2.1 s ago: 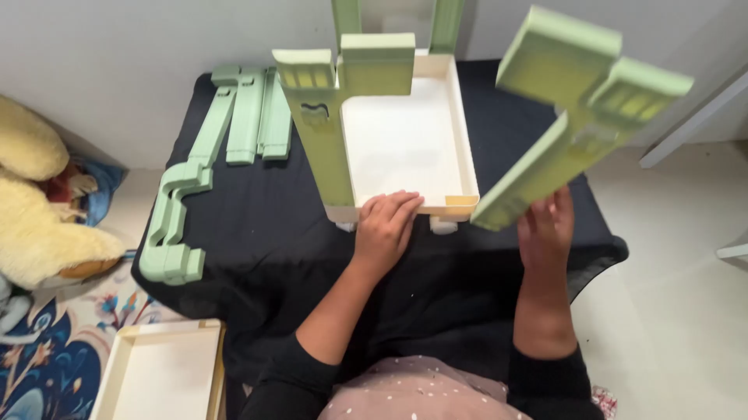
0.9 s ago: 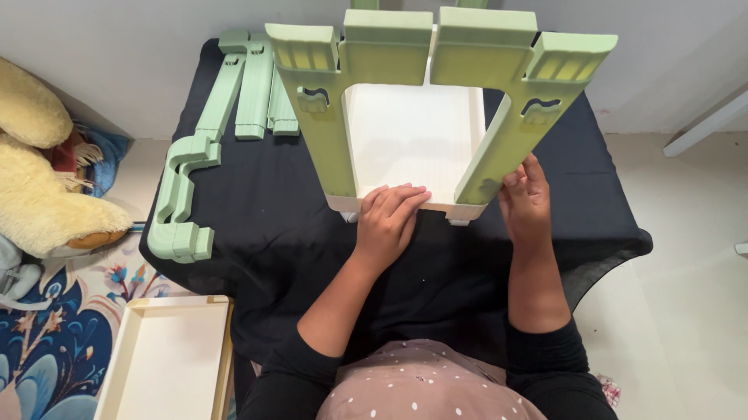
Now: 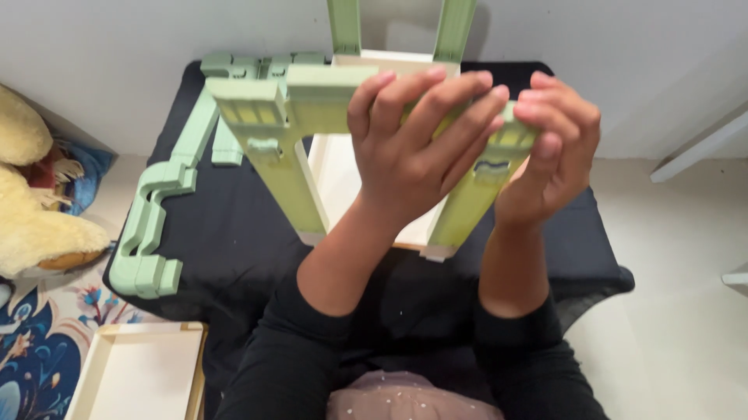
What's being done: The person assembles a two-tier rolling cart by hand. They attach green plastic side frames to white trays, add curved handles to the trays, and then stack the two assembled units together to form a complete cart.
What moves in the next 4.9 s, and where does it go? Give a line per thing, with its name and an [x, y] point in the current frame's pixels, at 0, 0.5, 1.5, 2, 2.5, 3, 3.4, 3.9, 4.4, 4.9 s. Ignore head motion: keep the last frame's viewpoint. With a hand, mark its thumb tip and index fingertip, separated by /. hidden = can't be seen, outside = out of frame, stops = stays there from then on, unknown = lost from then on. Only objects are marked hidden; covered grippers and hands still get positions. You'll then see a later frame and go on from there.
wheeled white cart tray with green frames: [374, 169] [358, 181] [405, 167] [469, 138] [469, 122] [475, 90] [468, 85] [472, 84] [463, 78] [463, 78]
green L-shaped side frame: [485, 175] [483, 184] [478, 180] [372, 124] [356, 78] [366, 42] [371, 33] [372, 45] stops
left hand: [494, 114]/[500, 84] [477, 142]/[495, 111] [390, 265]/[394, 239] [373, 221]/[352, 186] [388, 193]/[381, 157] [387, 153]/[391, 119] [393, 148]/[394, 112] [387, 163]/[392, 124] [167, 293]/[142, 277] [155, 287]/[144, 271]
right hand: [554, 135]/[516, 106] [552, 144]/[529, 108] [460, 265]/[470, 227] [407, 245]/[414, 198] [486, 197]/[488, 155] [495, 159]/[488, 119] [495, 145]/[486, 112] [490, 145]/[500, 103] [258, 289]/[240, 249] [174, 299]/[148, 265]

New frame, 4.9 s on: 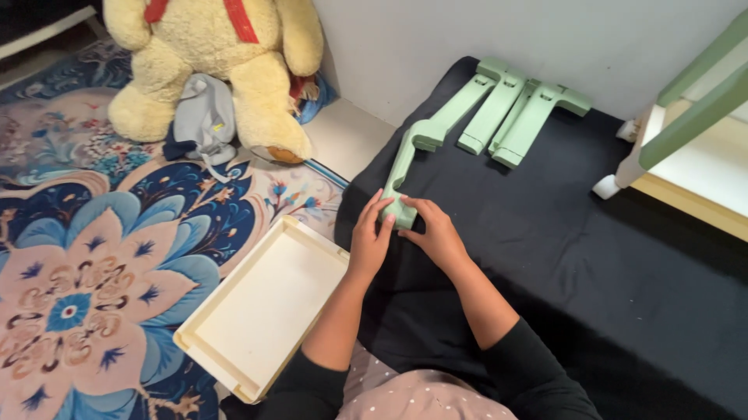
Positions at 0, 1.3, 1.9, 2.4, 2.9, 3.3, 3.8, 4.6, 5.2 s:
stacked green curved handles: [403, 169] outside outside outside stops
bunch of green side frames: [497, 111] [497, 111] [497, 111] [497, 111] [507, 117] [498, 127] [509, 127] [518, 122] [523, 112]
left hand: [391, 216]/[390, 200] outside outside [676, 316]/[696, 300] [478, 131]/[468, 115] [463, 152]/[442, 123] [475, 145]/[463, 132] [493, 145]/[464, 124] [495, 144]/[485, 131]
right hand: [400, 234]/[402, 197] outside outside outside [538, 186]/[558, 169] [513, 159]/[519, 157] [518, 155]/[521, 153] [533, 144]/[521, 145] [530, 157]/[559, 139]

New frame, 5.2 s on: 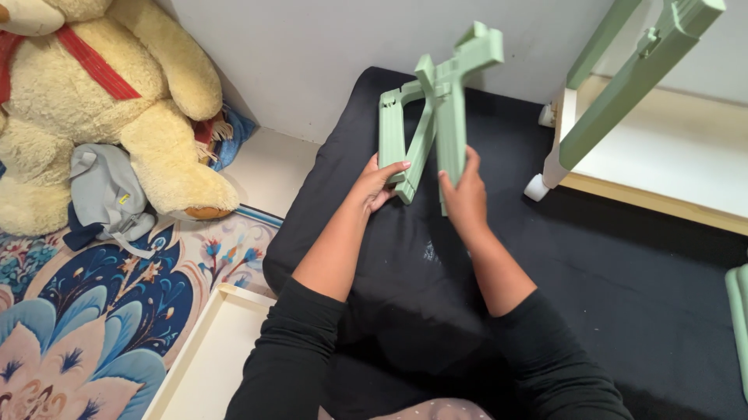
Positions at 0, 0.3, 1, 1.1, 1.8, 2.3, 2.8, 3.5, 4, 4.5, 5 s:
bunch of green side frames: [429, 123] [418, 121] [697, 297] [726, 280] [714, 266] [718, 275] [730, 265] [707, 270] stops
white rectangular tray: [210, 356] [210, 356] [210, 356] [210, 356] [210, 356] [210, 356] [210, 356] [210, 356] [210, 356] [210, 356] [241, 377]
left hand: [407, 164]/[398, 148] [409, 172]/[392, 146] [696, 397]/[652, 305] [743, 385]/[691, 292] [702, 339]/[650, 269] [677, 340]/[657, 287] [719, 359]/[725, 314] [662, 401]/[679, 379] [385, 382]/[384, 367] outside/[248, 414] outside
right hand: [443, 172]/[467, 148] [440, 174]/[462, 144] [734, 404]/outside outside outside outside [726, 348]/outside outside outside [280, 395]/[240, 393] [289, 373]/[280, 379]

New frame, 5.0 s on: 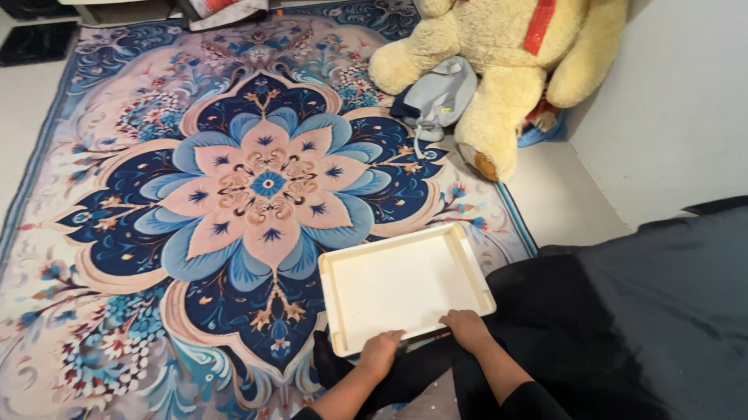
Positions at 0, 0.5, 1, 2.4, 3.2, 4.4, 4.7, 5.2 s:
white rectangular tray: [404, 286] [438, 253] [741, 332] outside outside outside outside outside
left hand: [392, 342]/[405, 328] [409, 334]/[425, 318] [641, 406]/[690, 398] outside outside/[697, 411] outside outside outside
right hand: [448, 322]/[437, 318] [502, 325]/[490, 305] outside outside outside outside outside outside

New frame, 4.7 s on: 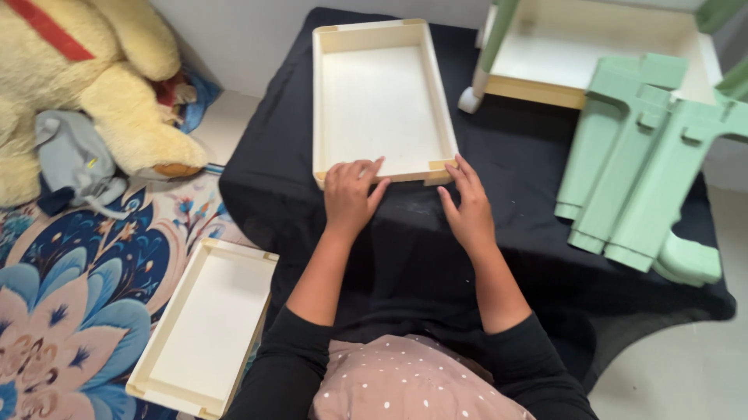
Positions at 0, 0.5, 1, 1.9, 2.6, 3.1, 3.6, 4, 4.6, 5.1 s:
white rectangular tray: [381, 103] [396, 112] [396, 112] [365, 107] [384, 115] stops
green L-shaped side frame: [660, 181] [660, 181] [677, 176] [465, 77] [353, 96] [355, 96] [343, 105] [340, 110] [332, 119] [317, 114]
left hand: [389, 179]/[382, 157] [621, 238]/[641, 208] [628, 256]/[656, 214] [314, 190]/[319, 168] [314, 177]/[316, 161] [320, 176]/[319, 163] [303, 154]/[285, 124] [313, 61]/[303, 55] [301, 71]/[288, 68] [298, 66]/[291, 62]
right hand: [441, 188]/[447, 164] [673, 239]/[707, 222] [660, 242]/[695, 227] [425, 175]/[426, 151] [350, 163]/[343, 147] [351, 164]/[346, 146] [347, 171]/[343, 150] [344, 175]/[342, 157] [338, 176]/[335, 159] [345, 170]/[352, 145]

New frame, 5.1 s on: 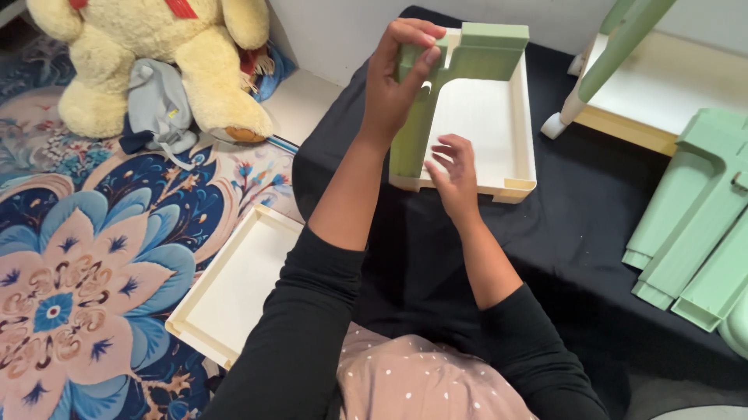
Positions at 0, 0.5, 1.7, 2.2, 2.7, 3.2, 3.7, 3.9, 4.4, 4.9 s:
white rectangular tray: [473, 117] [473, 117] [473, 117] [473, 117] [471, 111] [469, 110] [468, 116] [467, 117] [463, 120] [456, 114]
green L-shaped side frame: [418, 105] [402, 96] stops
green L-shaped side frame: [692, 228] [692, 228] [741, 224] outside [653, 102] [567, 102] [562, 108] [560, 115] [554, 118] [568, 125]
left hand: [435, 56]/[428, 51] [538, 172]/[546, 165] [668, 306]/[691, 274] [631, 286]/[671, 244] [482, 177]/[479, 174] [477, 174]/[477, 174] [478, 174]/[479, 174] [478, 175]/[478, 174] [500, 170]/[516, 156] [654, 58]/[667, 36]
right hand: [426, 165]/[440, 142] [606, 236]/[610, 231] [671, 301]/[701, 289] [665, 277]/[707, 259] [578, 181]/[594, 154] [537, 177]/[549, 148] [533, 178]/[544, 149] [531, 181]/[542, 150] [526, 183]/[540, 152] [534, 187]/[539, 167]

